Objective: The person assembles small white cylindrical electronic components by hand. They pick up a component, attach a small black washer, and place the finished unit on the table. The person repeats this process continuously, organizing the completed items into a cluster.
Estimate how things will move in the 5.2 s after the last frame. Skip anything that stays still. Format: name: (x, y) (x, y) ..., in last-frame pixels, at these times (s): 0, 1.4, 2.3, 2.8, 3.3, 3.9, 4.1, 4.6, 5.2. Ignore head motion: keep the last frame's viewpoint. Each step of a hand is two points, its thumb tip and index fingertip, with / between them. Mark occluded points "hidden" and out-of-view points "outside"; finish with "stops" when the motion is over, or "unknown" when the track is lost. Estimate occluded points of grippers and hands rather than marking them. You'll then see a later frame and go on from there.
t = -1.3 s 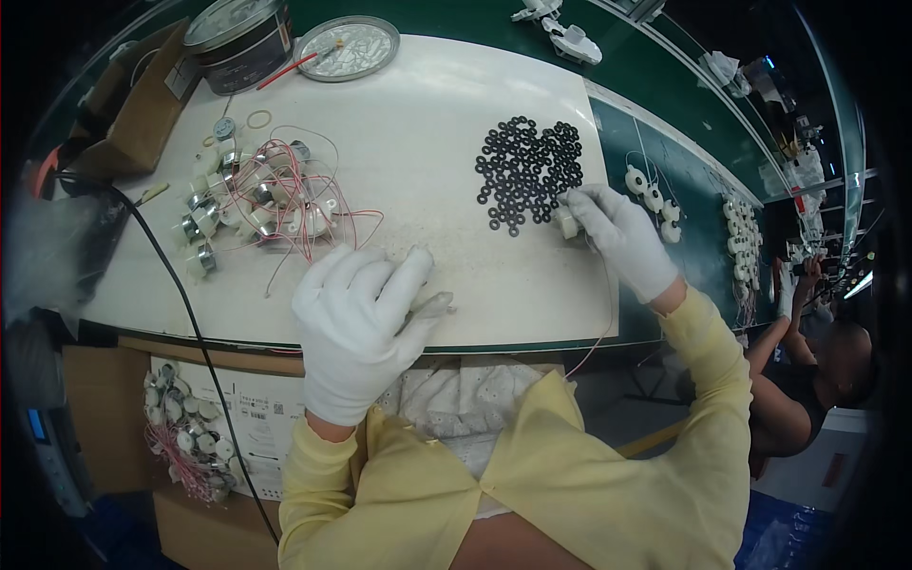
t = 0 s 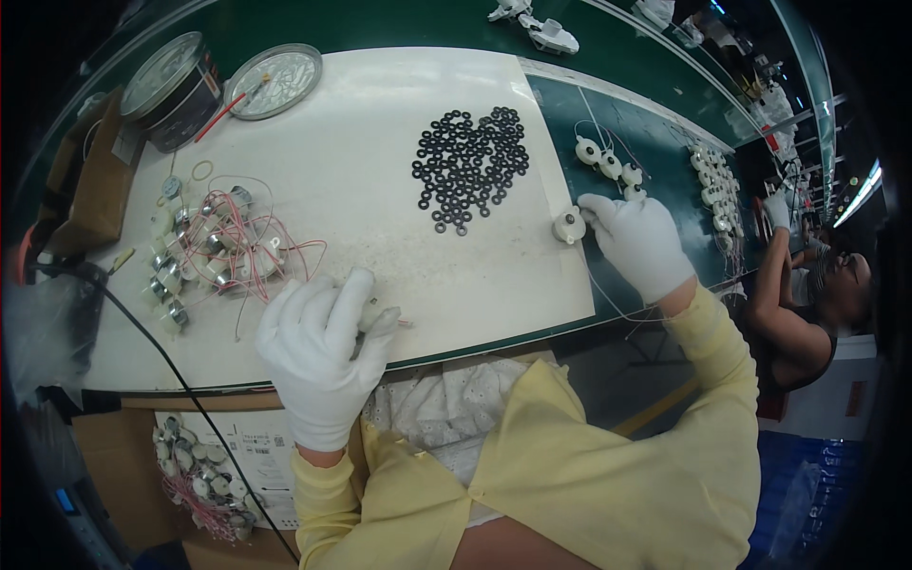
white cylindrical component with wires: (569, 225) (647, 286) (647, 243) (636, 187) (637, 184) (647, 179) (651, 177) (663, 172) (663, 172)
white cylindrical component with wires: (370, 313) (328, 318) (337, 315) (359, 314) stops
white cylindrical component with wires: (587, 151) (587, 151) (587, 151) (587, 151) (587, 151) (577, 154) (585, 162) (602, 184) (601, 180)
left hand: (380, 314)/(361, 275) (335, 328)/(281, 256) (344, 316)/(310, 265) (366, 311)/(346, 266) (374, 319)/(346, 271) stops
right hand: (587, 215)/(586, 204) (628, 289)/(631, 260) (599, 264)/(617, 262) (598, 212)/(606, 203) (602, 207)/(613, 210) (560, 172)/(563, 143) (574, 189)/(581, 172) (646, 156)/(630, 127) (596, 185)/(602, 161)

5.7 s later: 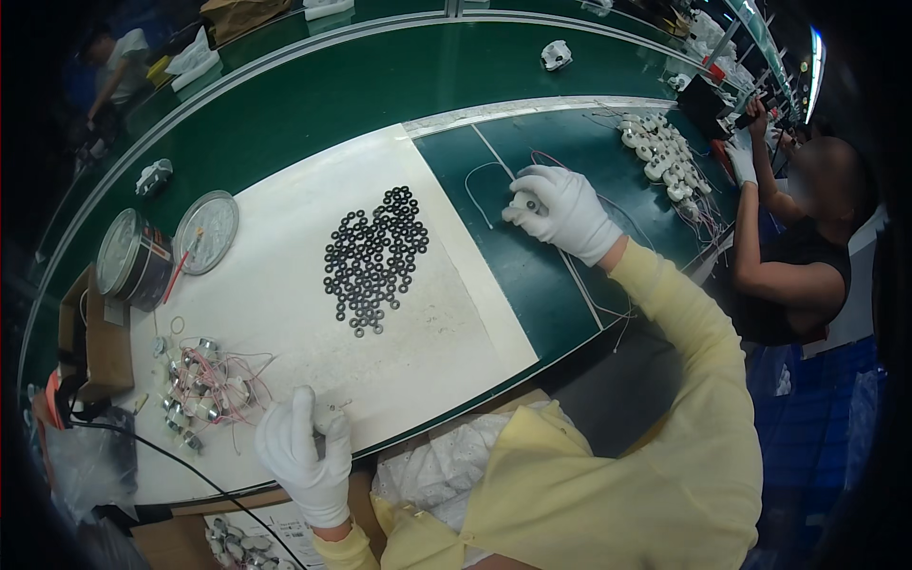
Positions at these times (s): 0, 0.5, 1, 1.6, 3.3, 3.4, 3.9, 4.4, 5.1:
white cylindrical component with wires: (323, 419) (329, 413) (403, 383) (511, 333) (471, 326) (469, 326) hidden hidden (493, 335)
white cylindrical component with wires: (526, 205) (506, 175) stops
left hand: (341, 418)/(303, 390) (341, 409)/(310, 382) (398, 430)/(352, 376) (420, 434)/(341, 373) unknown
right hand: (508, 216)/(520, 194) (494, 178)/(510, 152) (382, 459)/(353, 392) (548, 297)/(465, 313) (501, 297)/(428, 308) (499, 301)/(435, 306) (496, 317)/(446, 311) (499, 313)/(453, 306) (508, 322)/(440, 331)

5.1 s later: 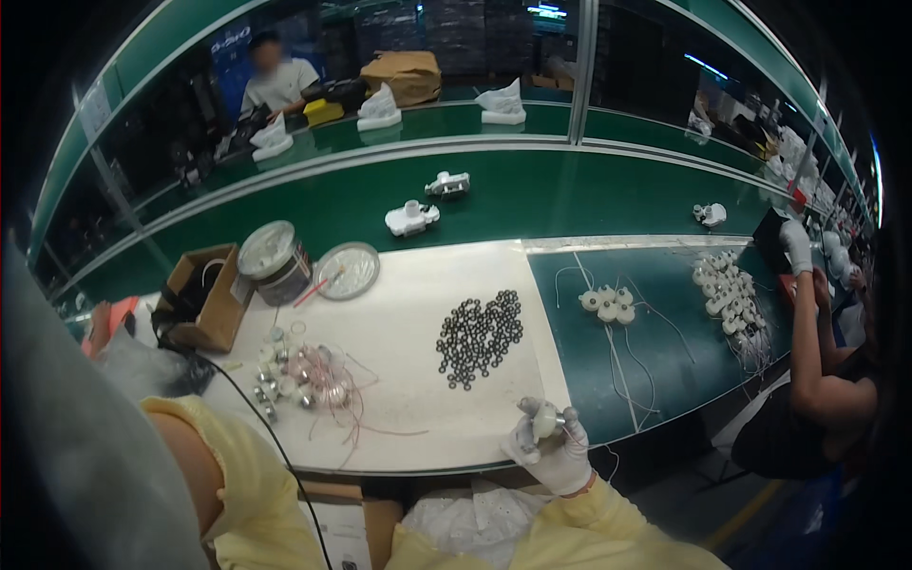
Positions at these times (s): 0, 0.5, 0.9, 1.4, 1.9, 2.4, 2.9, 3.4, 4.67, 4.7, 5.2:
white cylindrical component with wires: (547, 422) (542, 432) (537, 440) (553, 424) (570, 408) (550, 396) (549, 376) (545, 353) (520, 337) (520, 337) (533, 353)
white cylindrical component with wires: hidden hidden hidden hidden hidden hidden hidden (367, 386) (372, 411) stops
tan rubber band: (298, 328) (298, 328) (298, 328) (298, 328) (298, 328) (322, 341) (341, 350) hidden (379, 407) stops
left hand: (229, 221)/(196, 142) (288, 294)/(246, 218) (253, 233)/(211, 154) unknown
right hand: (561, 413)/(507, 409) (536, 423)/(503, 416) (546, 415)/(502, 413) (574, 405)/(523, 407) (556, 413)/(557, 395) (539, 400)/(560, 388) (548, 367)/(538, 375) (547, 349)/(540, 346) (530, 341)/(525, 330) (532, 344)/(525, 332) (549, 363)/(542, 357)

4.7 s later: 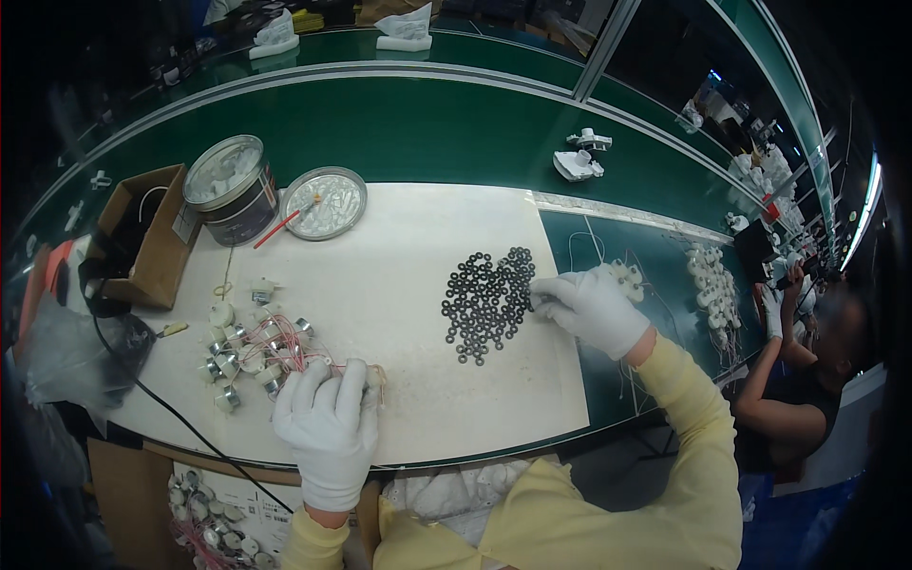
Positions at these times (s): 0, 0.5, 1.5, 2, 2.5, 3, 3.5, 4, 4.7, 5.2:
white cylindrical component with wires: (544, 302) (556, 322) (587, 348) (652, 299) (644, 290) stops
white cylindrical component with wires: (366, 380) (367, 384) (348, 382) (331, 412) (332, 423) (365, 433) (493, 393) (517, 424) (614, 436) (666, 394)
tan rubber band: (376, 376) (377, 377) hidden hidden hidden hidden (357, 423) stops
left hand: (363, 388)/(356, 366) (359, 392)/(355, 367) (335, 391)/(331, 372) (316, 408)/(313, 378) (322, 425)/(310, 390) (371, 435)/(362, 406) (482, 424)/(501, 385) (287, 302)/(266, 275) (280, 294)/(259, 275) (274, 257)/(249, 256)
right hand: (544, 306)/(538, 293) (560, 330)/(553, 323) (580, 370)/(593, 339) (640, 310)/(641, 287) (649, 299)/(639, 274) (668, 300)/(665, 282) (495, 399)/(473, 359) (532, 395)/(477, 376) (620, 455)/(606, 370) (698, 362)/(658, 327)

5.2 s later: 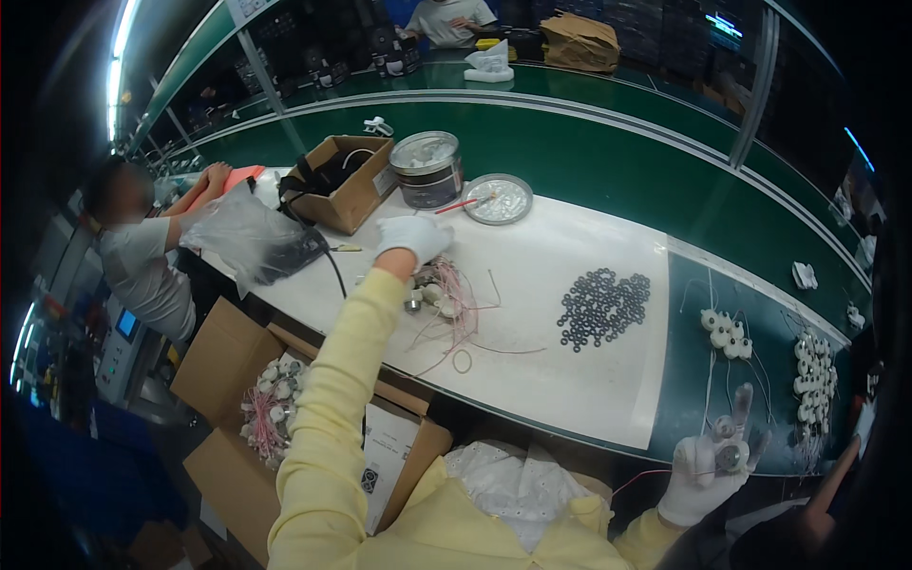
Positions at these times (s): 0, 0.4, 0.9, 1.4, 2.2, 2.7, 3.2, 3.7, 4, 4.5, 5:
white cylindrical component with wires: (728, 456) (724, 466) (670, 430) (655, 397) (633, 353) (624, 340) (627, 348) (629, 355) (634, 357) (665, 371) (705, 336)
white cylindrical component with wires: hidden hidden (524, 325) hidden hidden hidden hidden hidden (504, 400) (498, 390) (496, 384)
left hand: (449, 228)/(429, 224) (538, 282)/(518, 280) (531, 330)/(524, 309) (524, 393)/(520, 378) (515, 410)/(515, 384) (514, 417)/(513, 387) (513, 415)/(513, 386) (510, 415)/(513, 389) (508, 408)/(510, 385) (505, 394)/(503, 380) (503, 386)/(504, 364)
right hand: (768, 432)/(743, 382) (754, 449)/(729, 411) (714, 372)/(670, 392) (642, 376)/(661, 359) (639, 348)/(636, 345) (631, 365)/(626, 336) (645, 364)/(627, 353) (645, 369)/(632, 360) (651, 378)/(640, 355) (668, 415)/(672, 391) (689, 388)/(697, 367)

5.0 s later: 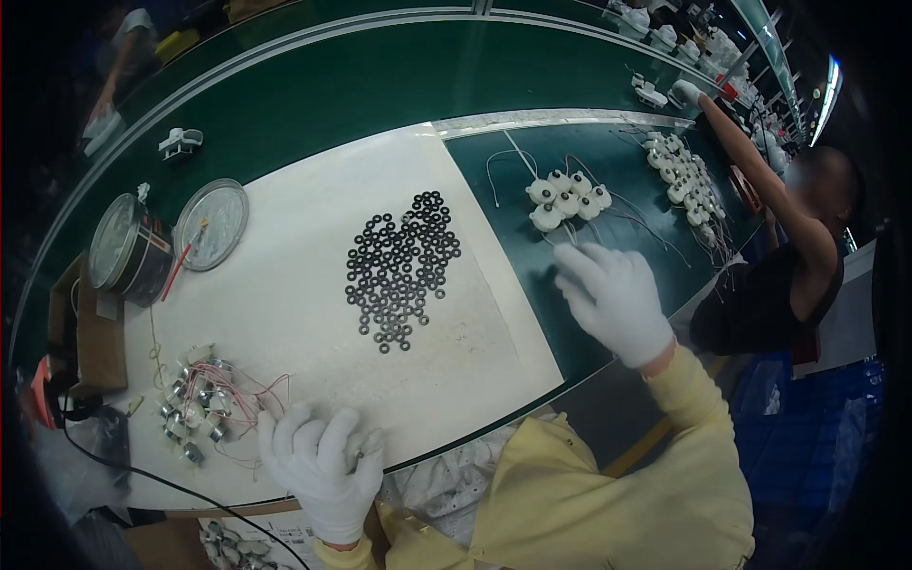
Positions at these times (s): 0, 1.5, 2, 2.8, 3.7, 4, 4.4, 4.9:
white cylindrical component with wires: (356, 446) (495, 301) (487, 284) (457, 279) (498, 296) (521, 296) (512, 291) (640, 250)
white cylindrical component with wires: hidden (287, 438) (317, 452) (325, 452) (319, 450) (322, 449) (311, 443) (306, 449)
left hand: (364, 432)/(344, 419) (291, 424)/(276, 423) (314, 448)/(292, 429) (341, 446)/(307, 418) (336, 439)/(304, 416) (332, 439)/(304, 417) (325, 435)/(300, 416) (313, 442)/(291, 421)
right hand: (561, 281)/(557, 256) (476, 315)/(480, 302) (485, 265)/(465, 268) (474, 282)/(453, 274) (515, 304)/(490, 286) (566, 339)/(536, 324) (500, 317)/(509, 277) (618, 261)/(627, 226)

